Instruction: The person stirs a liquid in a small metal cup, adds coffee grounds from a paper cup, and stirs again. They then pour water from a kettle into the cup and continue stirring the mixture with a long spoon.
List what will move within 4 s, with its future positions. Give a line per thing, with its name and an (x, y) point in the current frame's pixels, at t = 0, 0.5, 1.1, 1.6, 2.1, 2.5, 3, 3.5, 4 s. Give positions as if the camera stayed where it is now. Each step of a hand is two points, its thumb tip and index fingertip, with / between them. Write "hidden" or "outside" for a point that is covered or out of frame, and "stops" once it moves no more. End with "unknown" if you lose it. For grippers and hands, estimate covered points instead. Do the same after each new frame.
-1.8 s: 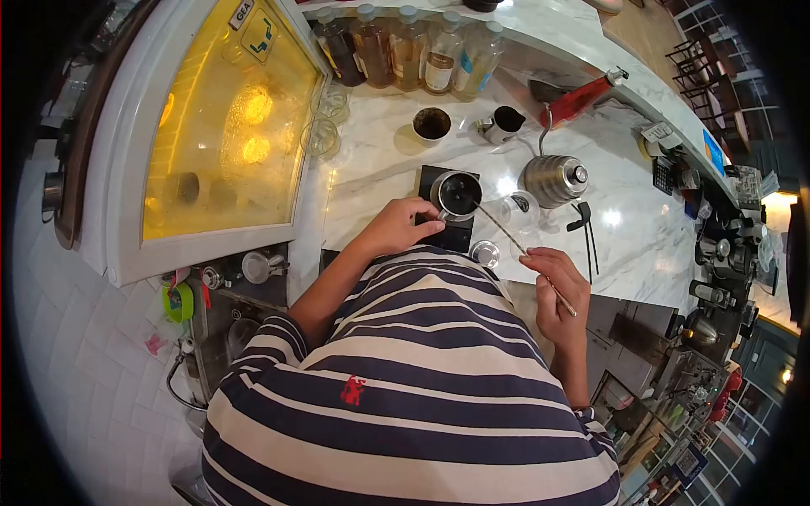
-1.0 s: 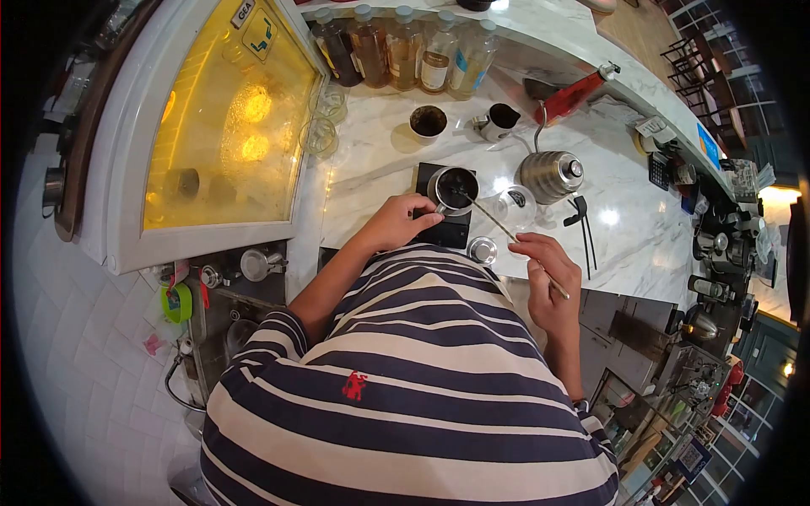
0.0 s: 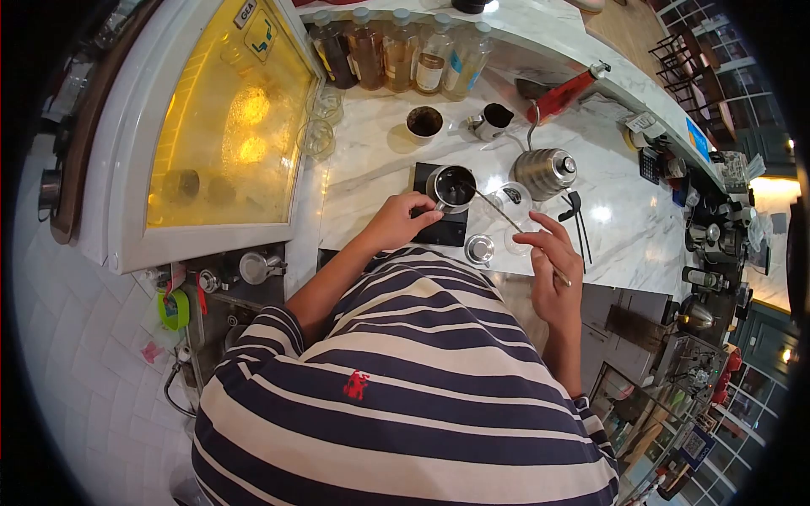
long metal bar spoon: (514, 225) (504, 229) (513, 225) (521, 227) (524, 221) (528, 213) stops
right hand: (536, 250)/(520, 239) (529, 253)/(510, 243) (537, 249)/(519, 240) (542, 246)/(527, 240) (542, 235)/(525, 231) (546, 226)/(530, 221) stops

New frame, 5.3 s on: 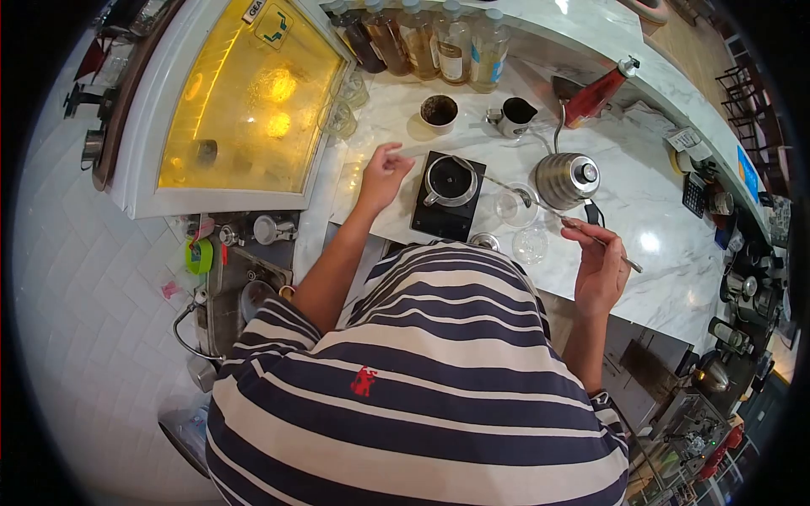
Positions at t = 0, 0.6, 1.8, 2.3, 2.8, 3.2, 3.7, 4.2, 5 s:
long metal bar spoon: (544, 209) (548, 207) (497, 237) (499, 251) (495, 257) (498, 257) (515, 225) (540, 206) (529, 209)
paper cup of coffee grounds: (439, 113) (443, 117) (386, 195) (402, 193) (402, 196) (409, 197) (414, 186) (357, 188) (377, 189)
left hand: (413, 161)/(401, 146) (449, 135)/(437, 96) (399, 216)/(365, 166) (416, 212)/(380, 160) (417, 216)/(382, 164) (422, 219)/(387, 164) (421, 207)/(398, 156) (375, 200)/(341, 171) (392, 203)/(358, 169)
right hand: (617, 239)/(583, 224) (637, 248)/(601, 229) (581, 284)/(545, 260) (562, 290)/(531, 269) (558, 299)/(525, 275) (564, 293)/(529, 277) (598, 246)/(564, 238) (615, 240)/(589, 227) (581, 240)/(555, 219)

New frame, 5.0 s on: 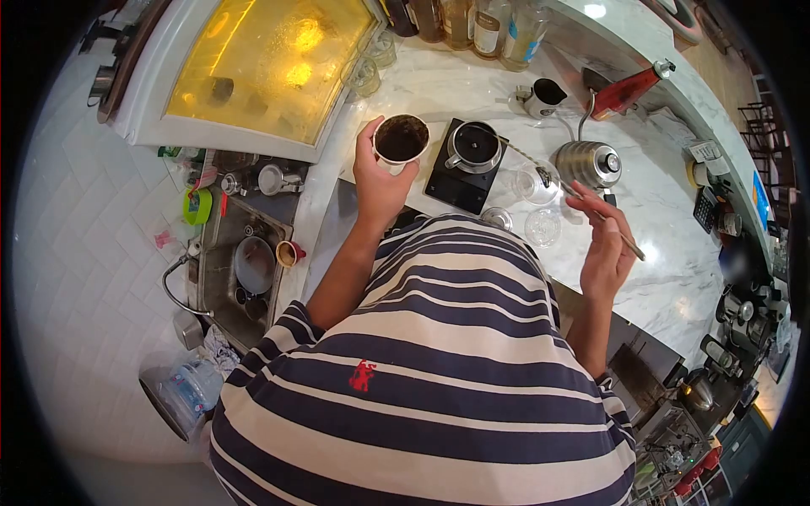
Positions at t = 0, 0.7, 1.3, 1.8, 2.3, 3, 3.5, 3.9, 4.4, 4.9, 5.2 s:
long metal bar spoon: (559, 181) (536, 193) (542, 202) (544, 201) (544, 203) (576, 181) (557, 192) (563, 193) (586, 176) (554, 192) (533, 196)
paper cup of coffee grounds: (400, 142) (428, 142) (440, 143) (443, 145) (437, 143) (389, 124) (404, 130) (407, 133) (417, 139) (433, 145) (441, 151)
left hand: (413, 158)/(383, 119) (441, 164)/(405, 107) (449, 162)/(421, 108) (453, 164)/(426, 108) (446, 163)/(420, 109) (407, 142)/(375, 101) (416, 149)/(387, 108) (417, 151)/(389, 109) (427, 159)/(400, 114) (445, 168)/(418, 113) (449, 171)/(426, 117)
right hand: (608, 220)/(584, 195) (604, 236)/(568, 211) (592, 233)/(555, 216) (593, 232)/(556, 216) (605, 228)/(562, 212) (638, 220)/(613, 204) (597, 215)/(573, 200) (609, 216)/(581, 200) (650, 221)/(621, 198) (630, 225)/(592, 208) (591, 221)/(554, 208)

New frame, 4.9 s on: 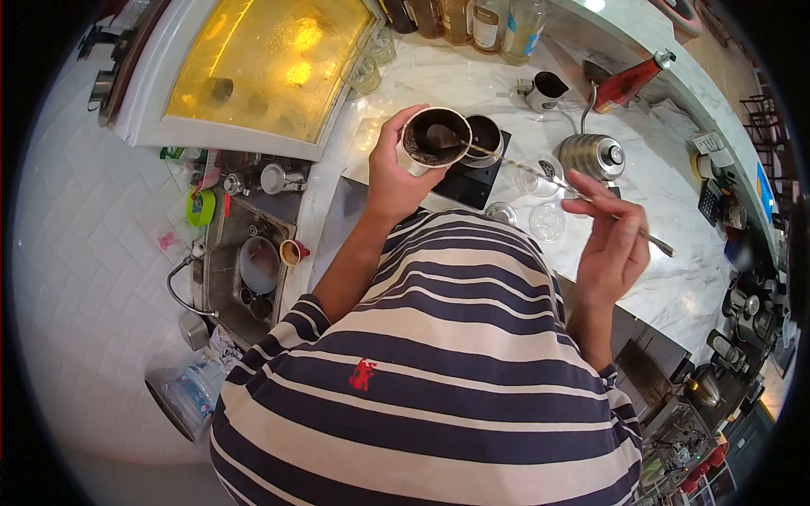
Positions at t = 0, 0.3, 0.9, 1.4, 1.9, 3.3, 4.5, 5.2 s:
long metal bar spoon: (557, 183) (536, 187) (538, 194) (552, 170) (560, 171) (594, 119) (557, 48) (594, 95)
paper cup of coffee grounds: (434, 139) (441, 145) (440, 141) (438, 139) (411, 134) (461, 79) (497, 72) (500, 73)
right hand: (634, 215)/(596, 199) (595, 212)/(557, 199) (588, 216)/(549, 204) (631, 194)/(596, 186) (605, 188)/(577, 177) (647, 140)/(615, 123) (600, 30)/(587, 39) (621, 84)/(609, 89)

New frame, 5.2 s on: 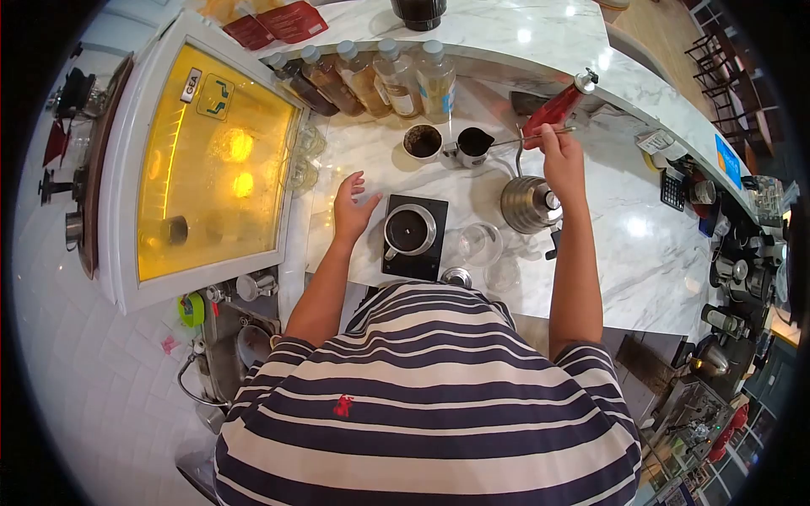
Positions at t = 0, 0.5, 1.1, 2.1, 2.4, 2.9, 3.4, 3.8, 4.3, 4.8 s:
steel gooseneck kettle: (530, 204) (530, 204) (530, 204) (540, 250) (548, 298) (474, 345) (456, 342) (456, 344) (450, 352) (457, 342)
left hand: (381, 197)/(361, 173) (374, 222)/(356, 202) (372, 223)/(355, 204) (370, 242)/(360, 226) (367, 249)/(357, 232) stops
right hand: (543, 125)/(533, 132) (540, 130)/(535, 129) (562, 168)/(563, 165) (560, 273)/(553, 284) (571, 331)/(561, 345) (501, 376)/(501, 393) (476, 369)/(480, 382) (479, 371)/(480, 389) (473, 378)/(475, 399) (478, 371)/(480, 386)

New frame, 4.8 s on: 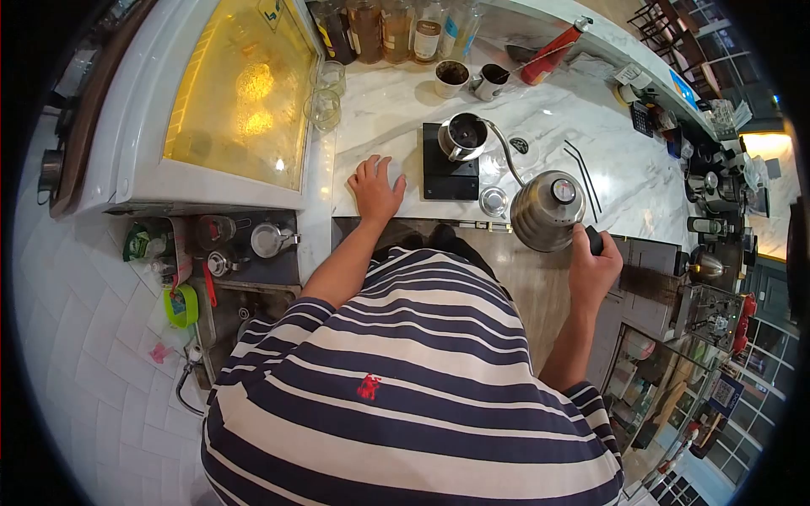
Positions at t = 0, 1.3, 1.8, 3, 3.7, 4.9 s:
steel gooseneck kettle: (548, 210) (545, 219) (545, 210) (534, 213) (594, 208) (563, 139)
left hand: (402, 179)/(388, 159) (401, 178)/(389, 161) (401, 178)/(389, 161) (401, 178)/(389, 162) (406, 182)/(394, 165) (410, 185)/(399, 171)
right hand: (579, 225)/(582, 246) (575, 230)/(578, 247) (576, 223)/(579, 241) (572, 226)/(572, 244) (626, 227)/(625, 246) (581, 145)/(586, 162)

